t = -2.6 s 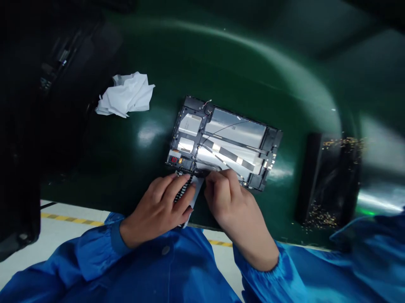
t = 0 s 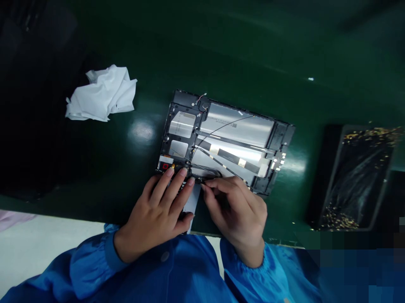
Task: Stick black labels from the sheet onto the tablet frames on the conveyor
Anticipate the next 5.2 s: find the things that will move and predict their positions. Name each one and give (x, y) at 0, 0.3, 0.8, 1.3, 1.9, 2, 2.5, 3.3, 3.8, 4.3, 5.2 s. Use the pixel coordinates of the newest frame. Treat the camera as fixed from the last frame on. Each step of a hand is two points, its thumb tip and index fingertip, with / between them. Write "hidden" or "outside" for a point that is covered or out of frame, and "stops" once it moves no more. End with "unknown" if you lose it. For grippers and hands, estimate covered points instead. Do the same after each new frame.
white sheet of black labels: (190, 202) (190, 202) (190, 203) (190, 203) (190, 204) (189, 204) (184, 203) (181, 207) (182, 210) (187, 210) (193, 213)
small black label: hidden hidden hidden hidden hidden hidden hidden hidden (198, 216) (197, 212) (251, 196)
left hand: (189, 208)/(194, 180) (189, 209)/(194, 180) (190, 209)/(196, 182) (189, 208)/(198, 182) (188, 208)/(197, 182) (189, 207)/(197, 182) (195, 222)/(189, 191) (194, 242)/(188, 194) (184, 210)/(194, 200) (182, 207)/(193, 208) (196, 209)/(210, 206)
right hand: (206, 185)/(205, 186) (206, 185)/(205, 186) (207, 186)/(206, 185) (207, 186)/(204, 185) (207, 196)/(205, 181) (205, 195)/(204, 179) (196, 217)/(187, 211) (184, 214)/(179, 206) (201, 215)/(197, 218) (202, 216)/(195, 210) (251, 204)/(252, 196)

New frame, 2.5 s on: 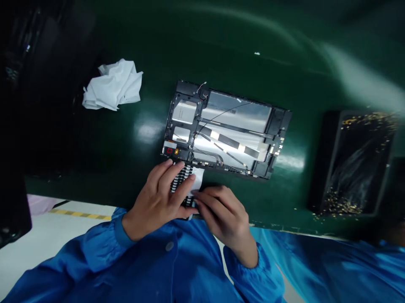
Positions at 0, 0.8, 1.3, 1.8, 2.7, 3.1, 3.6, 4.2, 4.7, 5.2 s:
white sheet of black labels: (187, 187) (185, 191) (186, 193) (191, 193) (196, 196) (211, 205) (217, 206) stops
small black label: hidden hidden (201, 197) (200, 193) (251, 177) (253, 174) stops
left hand: (198, 205)/(192, 175) (197, 222)/(191, 180) (188, 193)/(197, 183) (186, 190)/(197, 191) (199, 193)/(212, 188) (215, 189)/(234, 170) (218, 188)/(237, 168) (219, 189)/(238, 169) (215, 189)/(242, 172) (215, 189)/(244, 174)
right hand: (199, 200)/(191, 192) (188, 197)/(183, 192) (204, 196)/(200, 198) (205, 198)/(199, 191) (251, 186)/(251, 175) (254, 182)/(260, 168) stops

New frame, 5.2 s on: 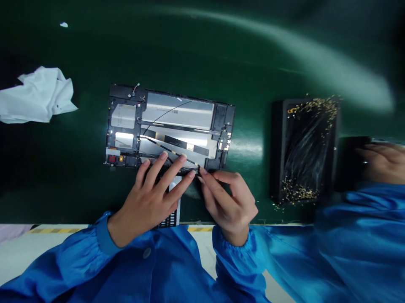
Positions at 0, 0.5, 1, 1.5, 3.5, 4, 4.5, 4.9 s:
black and silver tablet frame: hidden hidden hidden hidden outside outside (166, 119) (165, 118)
white sheet of black labels: (170, 208) (167, 206) (167, 210) (163, 218) hidden hidden hidden hidden
left hand: (175, 191)/(194, 173) (176, 192)/(193, 173) (177, 192)/(194, 173) (177, 192)/(191, 171) (124, 183)/(131, 163) (116, 187)/(123, 160) (139, 225)/(146, 195) (143, 211)/(147, 185)
right hand: (204, 180)/(198, 166) (204, 178)/(196, 171) (210, 181)/(203, 167) (205, 183)/(196, 172) outside outside (189, 140)/(203, 139) (157, 200)/(147, 202)

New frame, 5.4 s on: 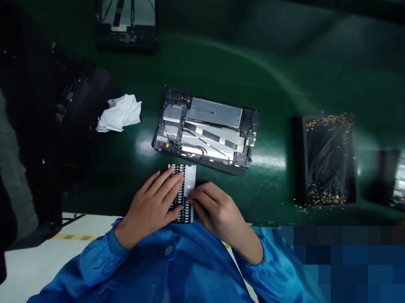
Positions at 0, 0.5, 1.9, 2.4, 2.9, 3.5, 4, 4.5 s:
white sheet of black labels: (182, 194) (182, 189) (140, 148) (144, 148) (159, 141) (160, 137) (158, 134) (163, 137)
small black label: hidden hidden hidden hidden (197, 159) (192, 159) (192, 175) (195, 157)
right hand: (192, 198)/(187, 198) (189, 199)/(186, 202) (198, 158)/(186, 156) (196, 159)/(187, 156) (201, 162)/(198, 161) (197, 162)/(193, 158) (197, 177)/(191, 178) (200, 161)/(194, 157)

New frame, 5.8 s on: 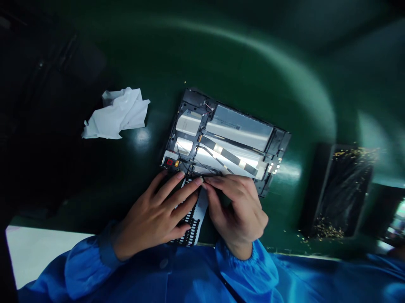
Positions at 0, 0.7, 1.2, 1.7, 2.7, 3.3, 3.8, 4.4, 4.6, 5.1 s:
white sheet of black labels: (192, 215) (193, 216) (193, 215) (192, 215) (190, 210) stops
small black label: hidden hidden hidden hidden hidden hidden hidden (207, 229) (206, 227) (220, 223)
left hand: (189, 219)/(197, 194) (191, 218)/(196, 195) (192, 217)/(196, 195) (192, 217)/(197, 196) (190, 218)/(197, 195) (189, 220)/(199, 199) (188, 223)/(203, 214) (197, 224)/(203, 226) (197, 221)/(204, 226) (201, 221)/(211, 213)
right hand: (208, 183)/(205, 182) (210, 185)/(214, 182) (209, 183)/(209, 183) (211, 191)/(206, 185) (215, 202)/(211, 195) (203, 231)/(196, 225) (201, 220)/(195, 219) (208, 231)/(200, 231) (209, 230)/(206, 231) (226, 226)/(221, 229)

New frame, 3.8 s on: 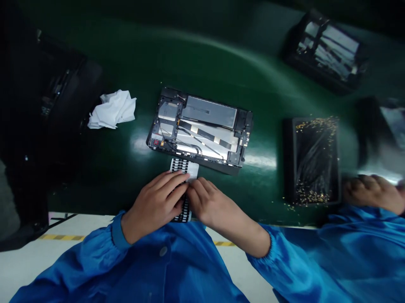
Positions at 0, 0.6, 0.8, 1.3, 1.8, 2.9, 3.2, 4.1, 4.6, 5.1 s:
white sheet of black labels: (183, 189) (183, 188) (182, 189) (182, 188) (189, 200) stops
small black label: hidden (193, 194) (192, 192) (203, 187) (227, 162) (227, 161) (228, 161) (230, 161) hidden hidden
left hand: (179, 195)/(191, 186) (185, 191)/(190, 193) (185, 189)/(191, 193) (188, 189)/(196, 182) (195, 181)/(215, 165) (204, 183)/(219, 160) (203, 184)/(223, 161) (204, 182)/(219, 159) (204, 182)/(217, 158) (197, 180)/(193, 152)
right hand: (190, 192)/(187, 194) (195, 197)/(188, 196) (196, 196)/(191, 192) (209, 190)/(203, 189) (233, 168)/(226, 159) (233, 168)/(226, 160) (234, 168)/(228, 158) (233, 171)/(232, 157) (249, 163)/(242, 155) (237, 116)/(235, 125)

